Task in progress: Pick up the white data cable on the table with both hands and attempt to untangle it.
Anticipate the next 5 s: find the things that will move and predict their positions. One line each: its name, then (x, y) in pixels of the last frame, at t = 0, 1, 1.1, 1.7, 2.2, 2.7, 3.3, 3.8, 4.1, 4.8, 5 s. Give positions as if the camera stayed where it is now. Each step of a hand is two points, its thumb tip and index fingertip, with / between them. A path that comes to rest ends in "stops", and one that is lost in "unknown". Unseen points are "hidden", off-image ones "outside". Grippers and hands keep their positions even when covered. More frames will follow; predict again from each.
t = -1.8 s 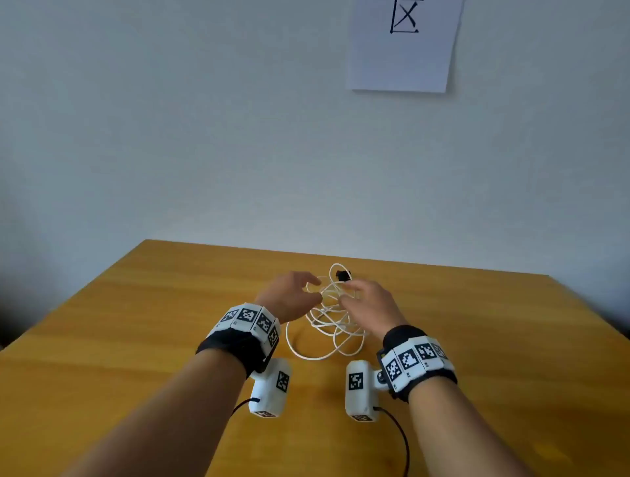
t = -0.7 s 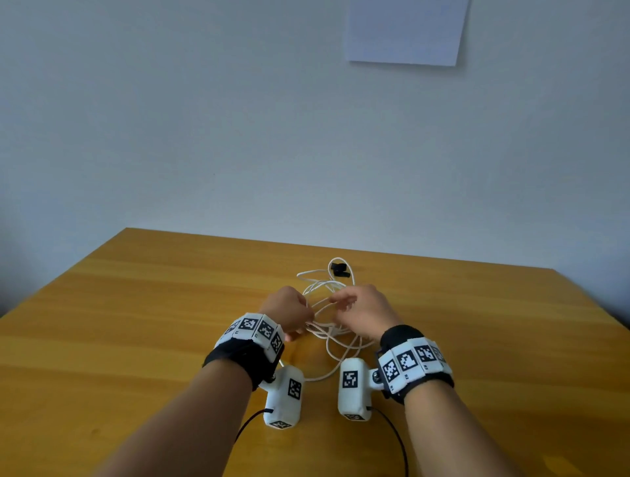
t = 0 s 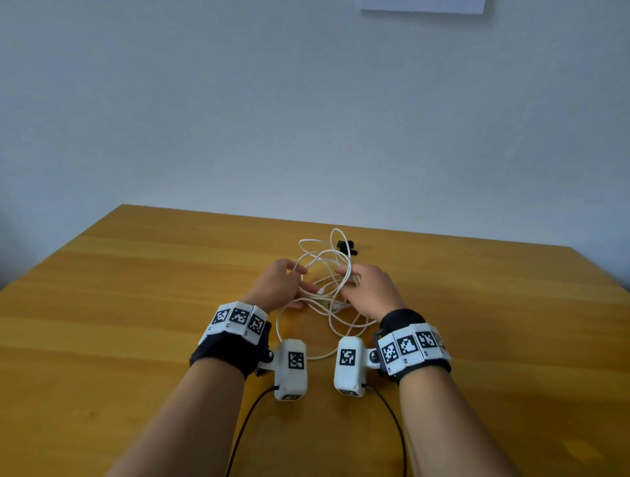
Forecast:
white data cable: (327, 293) (329, 266) (332, 266) (332, 276) (324, 271) (327, 271) (333, 272) (318, 262) (311, 265) (338, 258) (340, 261)
left hand: (296, 271)/(306, 274) (294, 235)/(302, 238) (302, 239)/(302, 239) (338, 249)/(334, 240) (296, 223)/(302, 216) (329, 245)/(335, 238) (336, 246)/(336, 245) (316, 220)/(316, 227) (310, 201)/(312, 210) (290, 202)/(304, 194) (302, 204)/(312, 196)
right hand: (339, 285)/(334, 267) (349, 244)/(342, 246) (348, 245)/(342, 247) (347, 235)/(334, 236) (342, 253)/(339, 248) (348, 232)/(347, 236) (356, 214)/(352, 218) (356, 222)/(356, 221) (322, 253)/(324, 237) (406, 257)/(405, 266) (399, 252)/(397, 266)

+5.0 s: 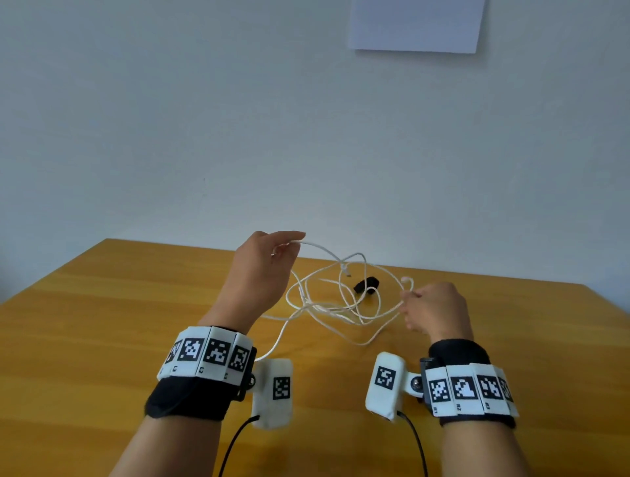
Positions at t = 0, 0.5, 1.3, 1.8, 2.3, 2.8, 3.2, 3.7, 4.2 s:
white data cable: (337, 303) (320, 315) (341, 301) (337, 294) (385, 294) (396, 313) (393, 318) (393, 318) (404, 323)
left hand: (295, 240)/(305, 231) (304, 236)/(324, 246) (341, 274)/(327, 267) (307, 257)/(304, 260) (262, 223)/(261, 229) (294, 241)/(300, 253) (335, 268)/(314, 271) (312, 270)/(312, 279) (324, 228)/(314, 271)
right hand: (403, 292)/(401, 307) (330, 296)/(322, 268) (341, 265)/(337, 262) (320, 297)/(322, 286) (380, 322)/(372, 325) (350, 301)/(362, 292) (359, 289)/(351, 298) (350, 277)/(342, 287) (345, 294)/(346, 280)

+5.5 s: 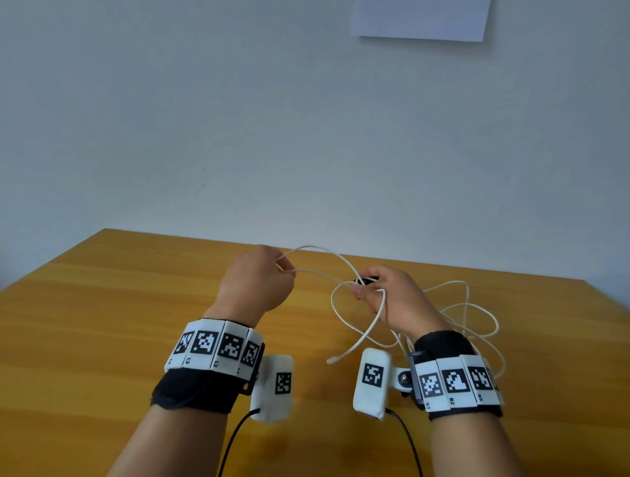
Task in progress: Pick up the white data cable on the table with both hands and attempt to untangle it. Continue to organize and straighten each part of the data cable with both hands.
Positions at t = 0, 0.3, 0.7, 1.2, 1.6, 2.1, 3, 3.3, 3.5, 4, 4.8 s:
white data cable: (394, 310) (395, 310) (396, 309) (396, 309) (401, 319) (394, 310) (388, 311) (385, 323) (381, 322) (387, 311) (391, 317)
left hand: (290, 268)/(291, 275) (267, 244)/(273, 251) (265, 236)/(284, 237) (326, 264)/(301, 256) (338, 327)/(318, 327) (281, 245)/(281, 247) (273, 222)/(284, 227) (272, 207)/(284, 230) (285, 205)/(309, 219) (323, 247)/(338, 232) (321, 222)/(302, 252)
right hand: (349, 282)/(356, 272) (352, 284)/(352, 270) (349, 285)/(351, 275) (354, 285)/(361, 273) (367, 275)/(378, 263) (349, 283)/(361, 273) (433, 287)/(423, 254) (441, 264)/(419, 248) (381, 235)/(374, 221) (369, 241)/(349, 253) (362, 235)/(356, 257)

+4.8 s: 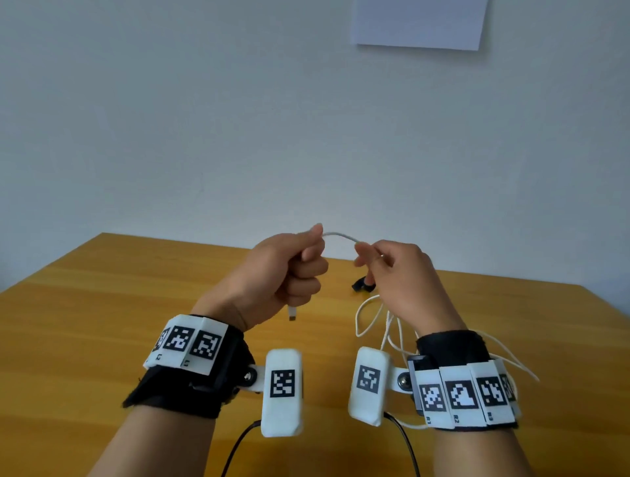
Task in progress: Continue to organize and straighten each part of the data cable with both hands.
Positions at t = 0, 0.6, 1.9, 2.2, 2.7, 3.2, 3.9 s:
white data cable: (389, 323) (386, 324) (366, 313) (353, 323) (344, 311) (349, 315) (380, 305)
left hand: (319, 227)/(300, 257) (282, 208)/(292, 187) (301, 214)/(302, 234) (288, 200)/(305, 214) (315, 219)/(316, 239) (325, 261)/(323, 281) (302, 245)/(299, 286)
right hand: (360, 240)/(354, 262) (314, 314)/(307, 320) (350, 264)/(342, 275) (322, 304)/(321, 311) (326, 320)/(310, 303) (334, 312)/(326, 308) (364, 253)/(361, 265)

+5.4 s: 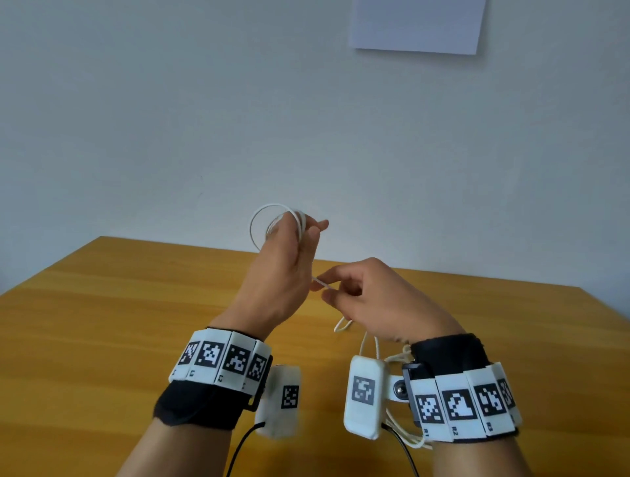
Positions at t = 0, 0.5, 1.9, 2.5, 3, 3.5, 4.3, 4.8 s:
white data cable: (340, 300) (368, 316) (350, 307) (359, 310) (347, 294) (354, 300) (348, 291) (343, 313)
left hand: (312, 227)/(316, 236) (327, 257)/(312, 291) (319, 231)/(309, 257) (336, 227)/(330, 274) (296, 211)/(291, 245) (327, 222)/(315, 259) (321, 247)/(331, 242) (339, 274)/(337, 271)
right hand: (322, 286)/(309, 285) (333, 269)/(347, 269) (334, 259)/(321, 247) (353, 248)/(344, 251) (364, 256)/(346, 265) (354, 229)/(346, 260) (355, 256)/(342, 265) (342, 273)/(329, 295)

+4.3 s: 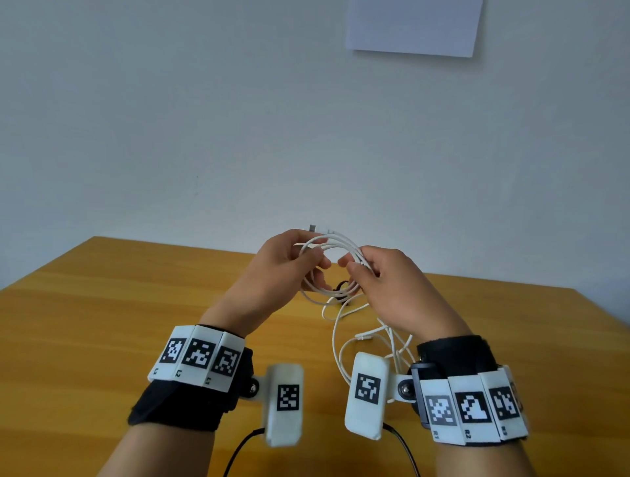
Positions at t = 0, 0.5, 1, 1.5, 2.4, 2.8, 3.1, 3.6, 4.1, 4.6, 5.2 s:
white data cable: (345, 293) (339, 315) (342, 313) (332, 283) (312, 282) (323, 292) (339, 297) (320, 265) (312, 273) (320, 280) (324, 271)
left hand: (317, 248)/(328, 244) (335, 276)/(333, 273) (329, 258)/(324, 300) (288, 224)/(292, 237) (273, 204)/(286, 205) (294, 281)/(298, 293) (306, 243)/(294, 283) (257, 211)/(262, 235) (304, 229)/(314, 252) (306, 223)/(303, 274) (232, 210)/(267, 217)
right hand: (351, 258)/(339, 267) (338, 275)/(325, 297) (335, 274)/(318, 268) (341, 271)/(343, 269) (343, 323)/(318, 300) (364, 291)/(346, 286) (371, 280)/(359, 268) (399, 269)/(399, 257) (355, 268)/(368, 245) (328, 287)/(336, 273) (392, 282)/(392, 286)

